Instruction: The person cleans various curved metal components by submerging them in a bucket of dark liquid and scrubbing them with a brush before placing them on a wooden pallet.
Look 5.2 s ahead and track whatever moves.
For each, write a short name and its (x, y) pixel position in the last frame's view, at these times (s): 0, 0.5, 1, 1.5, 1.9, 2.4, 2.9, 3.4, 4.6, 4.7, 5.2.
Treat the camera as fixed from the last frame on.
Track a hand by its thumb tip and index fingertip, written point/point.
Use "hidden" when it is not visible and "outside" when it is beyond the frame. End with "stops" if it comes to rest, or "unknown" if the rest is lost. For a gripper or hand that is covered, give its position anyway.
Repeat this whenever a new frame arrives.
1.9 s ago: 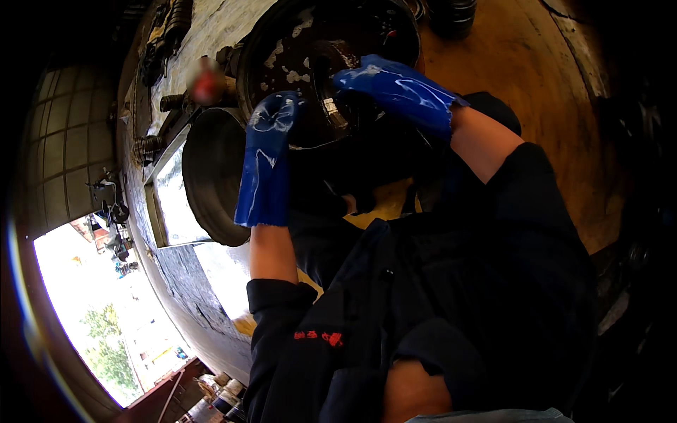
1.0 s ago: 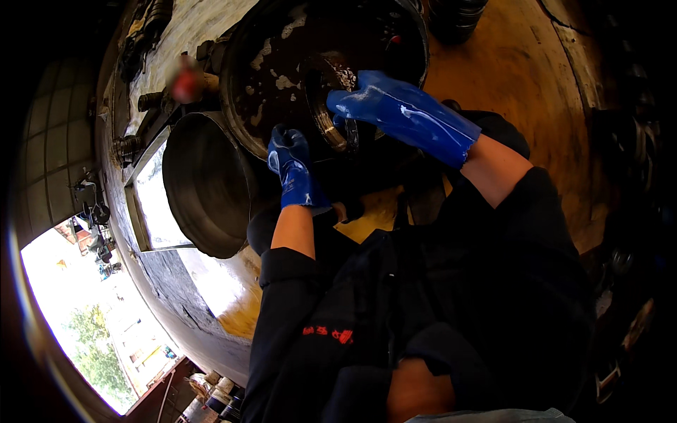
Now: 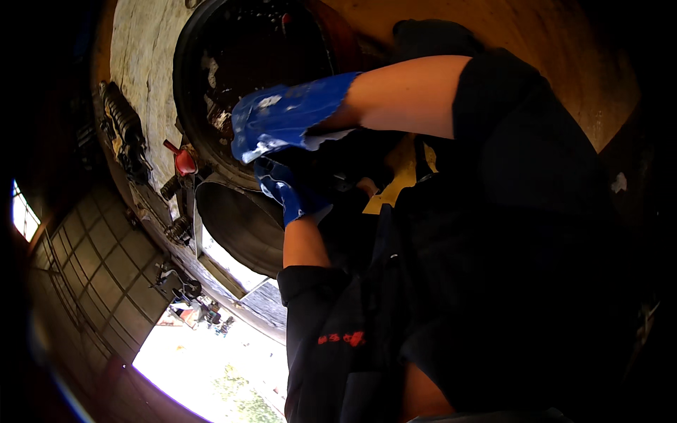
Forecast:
shiny dark metal ring: (224, 122) (222, 123) (220, 125) (224, 130) (268, 123) (265, 126) (260, 138) (258, 137) (258, 132) (257, 132) (252, 138)
left hand: (269, 158)/(267, 157) (262, 159)/(261, 157) (261, 160)/(260, 158) (265, 157)/(264, 154) (273, 148)/(264, 148) (276, 143)/(267, 143) (276, 145)/(267, 146) stops
right hand: (263, 147)/(253, 148) (249, 156)/(249, 154) (249, 158)/(244, 156) (263, 157)/(249, 157) (258, 120)/(261, 114) (253, 120)/(265, 106) (245, 135)/(255, 119) (255, 143)/(273, 125) (257, 147)/(269, 133) (256, 147)/(269, 133) (249, 150)/(266, 140)

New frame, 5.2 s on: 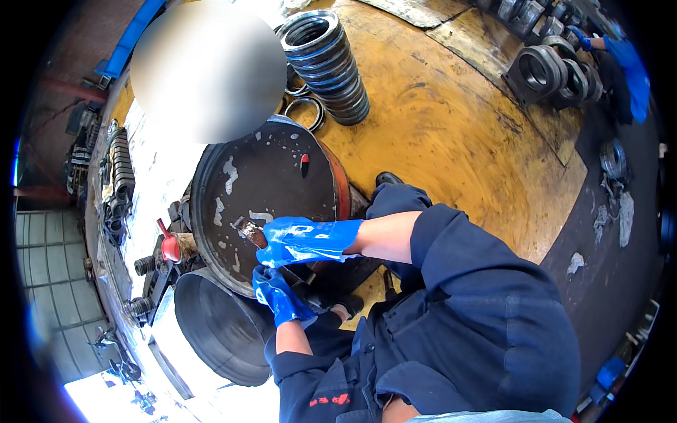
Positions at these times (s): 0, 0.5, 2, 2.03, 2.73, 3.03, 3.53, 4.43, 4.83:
shiny dark metal ring: (267, 249) (256, 236) (406, 128) (405, 128) (382, 107) (376, 106) (376, 106) (375, 114) (375, 114)
left hand: (268, 268)/(264, 268) (264, 268)/(260, 267) (270, 277)/(261, 276) (270, 278)/(260, 277) (269, 281)/(260, 279) (269, 279)/(259, 277) (271, 276)/(262, 275) (268, 258)/(272, 261) (239, 261)/(239, 255)
right hand: (265, 256)/(276, 253) (265, 260)/(274, 253) (401, 113)/(404, 121) (400, 112)/(401, 118) (377, 98)/(373, 98) (374, 96)/(369, 99) (385, 96)/(383, 101) (512, 148)/(499, 145) (318, 141)/(320, 142)

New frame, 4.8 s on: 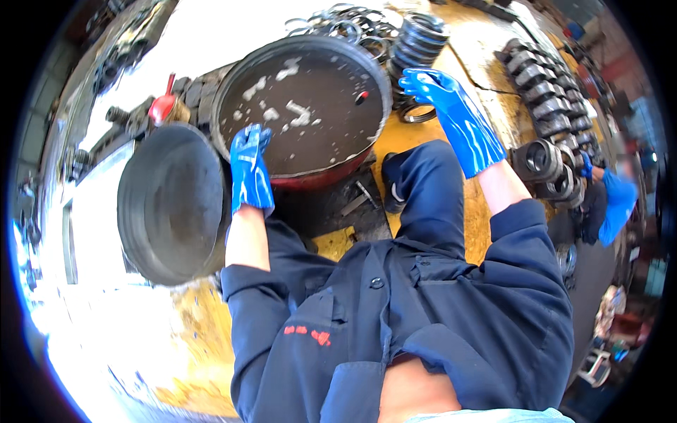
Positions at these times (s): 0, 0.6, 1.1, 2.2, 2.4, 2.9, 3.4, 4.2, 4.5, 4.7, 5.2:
greasy dark metal ring: hidden hidden hidden hidden hidden (325, 104) (318, 96) (282, 129) (274, 142) (280, 139) (271, 140)
left hand: (252, 133)/(252, 130) (224, 120)/(234, 115) (224, 121)/(235, 115) (223, 119)/(233, 113) (224, 119)/(234, 115) (242, 113)/(253, 107) (248, 116)/(258, 113) (278, 122)/(280, 128) (270, 127)/(273, 132) (277, 126)/(276, 127) (272, 137)/(266, 136)
right hand: (406, 80)/(398, 84) (339, 139)/(345, 133) (370, 113)/(362, 101) (339, 130)/(343, 126) (345, 138)/(345, 133) (333, 115)/(339, 109) (324, 79)/(317, 88) (271, 144)/(273, 144) (296, 126)/(306, 123) (314, 138)/(327, 132) (310, 153)/(314, 155)

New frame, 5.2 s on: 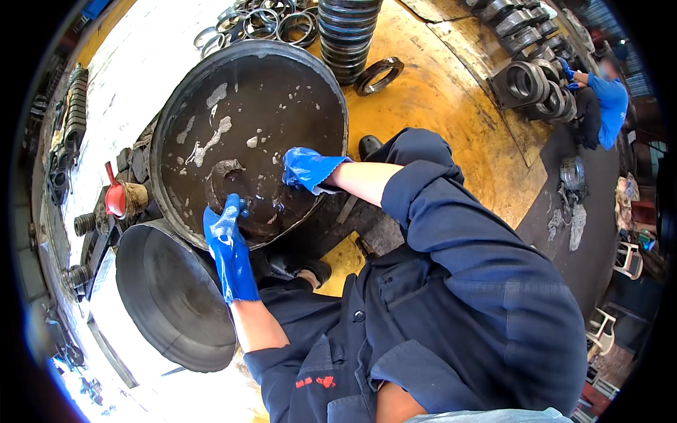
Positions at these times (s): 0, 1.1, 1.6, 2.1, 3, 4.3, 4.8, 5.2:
greasy dark metal ring: (239, 196) (241, 190) (240, 186) (240, 216) (238, 189) (236, 185) (240, 195) (239, 185)
black brush with red tip: hidden (278, 156) (264, 147) (221, 182) (259, 144) (245, 159) (286, 208) (254, 185)
left hand: (237, 194)/(232, 192) (245, 191)/(236, 178) (237, 201)/(218, 190) (240, 212)/(224, 195) (238, 206)/(229, 199) (196, 194)/(216, 182) (196, 199)/(213, 187) (208, 188)/(222, 180)
right hand: (288, 175)/(294, 175) (289, 159)/(294, 156) (253, 154)/(253, 153) (218, 196)/(218, 193) (251, 150)/(252, 159) (228, 170)/(230, 173) (284, 214)/(279, 210) (251, 183)/(238, 182)

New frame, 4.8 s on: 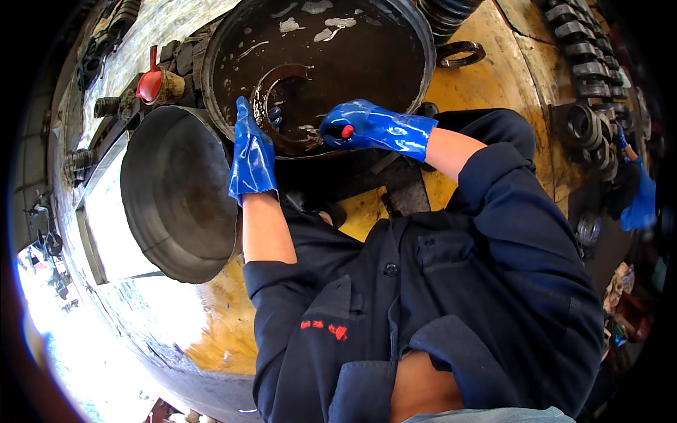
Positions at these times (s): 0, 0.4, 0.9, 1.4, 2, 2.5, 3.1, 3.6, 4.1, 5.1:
greasy dark metal ring: (289, 108) (292, 97) (293, 97) (289, 104) (295, 101) (299, 100) (298, 97) (295, 99) (299, 96) (291, 97)
black brush with red tip: (334, 134) (310, 100) (317, 90) (302, 82) (314, 106) (311, 107) (327, 91) (314, 84) (323, 98) (338, 89)
left hand: (241, 97)/(262, 92) (259, 89)/(275, 88) (257, 94)/(273, 106) (259, 96)/(265, 110) (263, 92)/(274, 104) (267, 90)/(276, 101) (268, 91)/(276, 103) (267, 91)/(275, 104) (268, 90)/(279, 99) (290, 101)/(283, 91)
right hand: (331, 139)/(326, 134) (309, 97)/(296, 92) (310, 108)/(320, 108) (296, 86)/(292, 88) (319, 113)/(323, 104) (309, 96)/(295, 90) (321, 108)/(330, 110) (304, 81)/(302, 90) (319, 97)/(309, 90) (327, 96)/(332, 102)

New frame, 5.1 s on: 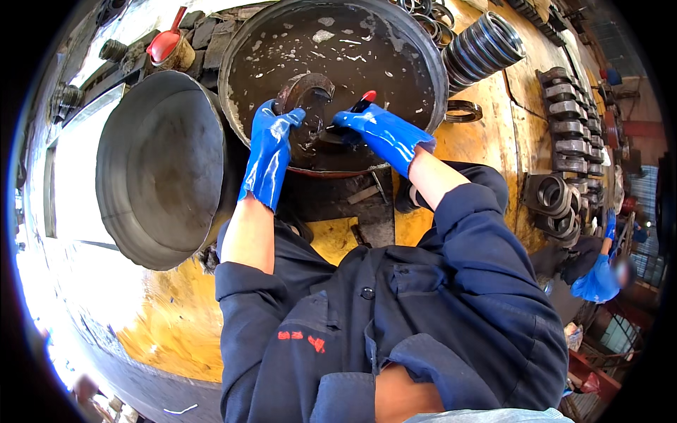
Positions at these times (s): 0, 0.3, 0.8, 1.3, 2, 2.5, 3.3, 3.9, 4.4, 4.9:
greasy dark metal ring: (305, 108) (319, 107) (321, 105) (326, 105) (311, 106) (309, 107) (311, 105) (312, 103) (296, 112) (309, 108)
black brush with red tip: (351, 114) (379, 79) (379, 75) (383, 80) (368, 62) (363, 56) (367, 76) (385, 49) (356, 62) (383, 79)
left hand: (304, 111)/(298, 99) (324, 123)/(318, 103) (322, 124)/(316, 104) (325, 125)/(318, 107) (323, 123)/(313, 102) (316, 124)/(307, 106) (335, 95)/(323, 86) (318, 120)/(314, 100) (302, 138)/(300, 116) (306, 131)/(302, 114)
right hand: (341, 118)/(341, 125) (361, 82)/(358, 81) (379, 67)/(372, 79) (374, 81)/(373, 87) (348, 68)/(341, 76) (348, 57)/(343, 66) (360, 90)/(356, 89) (375, 49)/(371, 64) (348, 67)/(350, 80) (377, 88)/(377, 89)

